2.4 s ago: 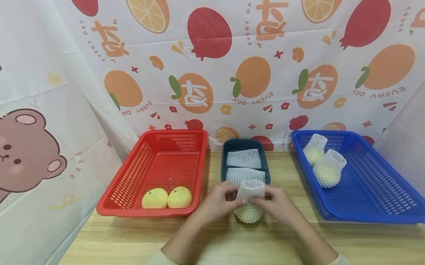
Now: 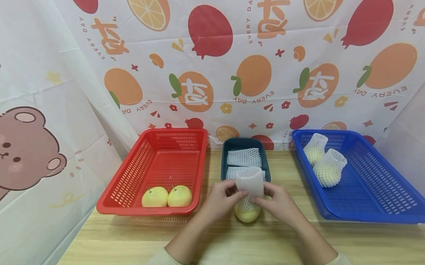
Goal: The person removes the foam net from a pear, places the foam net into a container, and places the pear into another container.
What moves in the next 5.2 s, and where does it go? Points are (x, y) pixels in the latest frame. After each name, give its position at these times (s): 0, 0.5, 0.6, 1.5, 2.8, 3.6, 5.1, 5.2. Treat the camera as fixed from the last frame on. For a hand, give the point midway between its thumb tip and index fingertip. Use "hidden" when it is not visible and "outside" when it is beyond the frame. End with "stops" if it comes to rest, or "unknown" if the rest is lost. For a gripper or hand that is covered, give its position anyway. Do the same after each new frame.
white foam net: (249, 188) (249, 184) (248, 183) (243, 166) (250, 156) (246, 160) (242, 169) (242, 169)
left hand: (236, 190) (236, 191) (235, 191) (234, 173) (218, 159) (233, 167) (234, 178) (234, 178)
right hand: (239, 192) (239, 188) (238, 187) (235, 175) (258, 155) (248, 157) (239, 176) (238, 176)

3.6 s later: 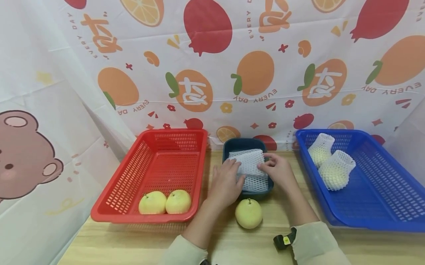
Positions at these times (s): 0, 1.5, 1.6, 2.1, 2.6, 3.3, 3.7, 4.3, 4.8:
yellow pear: (249, 213) (249, 213) (249, 213) (249, 213) (249, 213) (249, 214) (249, 215) (246, 211) (238, 200)
white foam net: (247, 163) (242, 172) (241, 172) (243, 173) (244, 174) (240, 174) (239, 175) (240, 176) (244, 179)
left hand: (234, 170) (235, 181) (235, 181) (234, 180) (236, 186) (240, 203) (241, 203) (237, 195) (227, 185)
right hand: (249, 160) (240, 179) (240, 179) (239, 179) (241, 178) (240, 173) (241, 172) (240, 172) (231, 173)

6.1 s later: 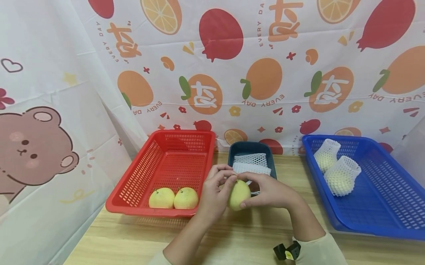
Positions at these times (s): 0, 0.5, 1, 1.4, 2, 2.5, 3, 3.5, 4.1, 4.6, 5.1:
yellow pear: (239, 194) (241, 193) (240, 185) (237, 182) (234, 177) (225, 176) (194, 167) (155, 166) (148, 181) (149, 184) (151, 185)
left hand: (226, 178) (227, 174) (230, 176) (226, 172) (222, 168) (219, 169) (188, 159) (148, 161) (141, 178) (141, 181) (142, 182)
right hand: (225, 192) (227, 191) (227, 183) (228, 178) (223, 175) (216, 175) (203, 182) (183, 205) (183, 208) unknown

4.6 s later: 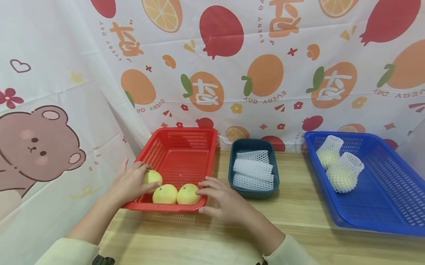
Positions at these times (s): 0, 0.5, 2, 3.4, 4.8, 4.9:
left hand: (144, 178) (145, 178) (145, 176) (242, 189) (246, 194) (246, 194)

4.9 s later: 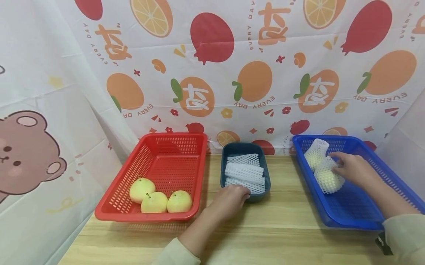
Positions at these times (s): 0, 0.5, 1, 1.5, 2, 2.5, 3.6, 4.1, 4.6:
yellow pear: (329, 179) (332, 180) (342, 170) (319, 179) (277, 215) (251, 226) (247, 226) stops
white foam net: (329, 173) (332, 174) (343, 164) (321, 173) (277, 209) (251, 218) stops
left hand: (238, 198) (239, 196) (239, 193) (246, 193) (245, 203) (242, 203) (235, 208) stops
right hand: (320, 163) (320, 164) (336, 153) (314, 161) (267, 194) (239, 203) (237, 209) (240, 213) (241, 211)

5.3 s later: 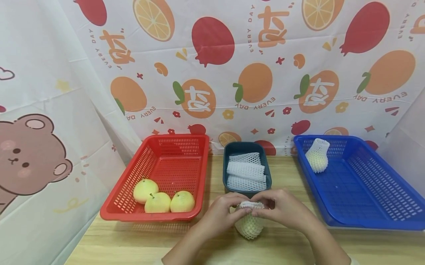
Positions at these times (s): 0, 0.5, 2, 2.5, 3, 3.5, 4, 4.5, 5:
white foam net: (250, 216) (250, 216) (250, 210) (249, 206) (247, 201) (247, 194) (238, 191) (229, 183) (239, 173)
left hand: (241, 209) (240, 208) (240, 208) (236, 203) (234, 200) (233, 195) (225, 187) (218, 181) (221, 182)
right hand: (241, 210) (242, 213) (243, 210) (242, 203) (234, 202) (233, 197) (221, 196) (217, 189) (237, 173)

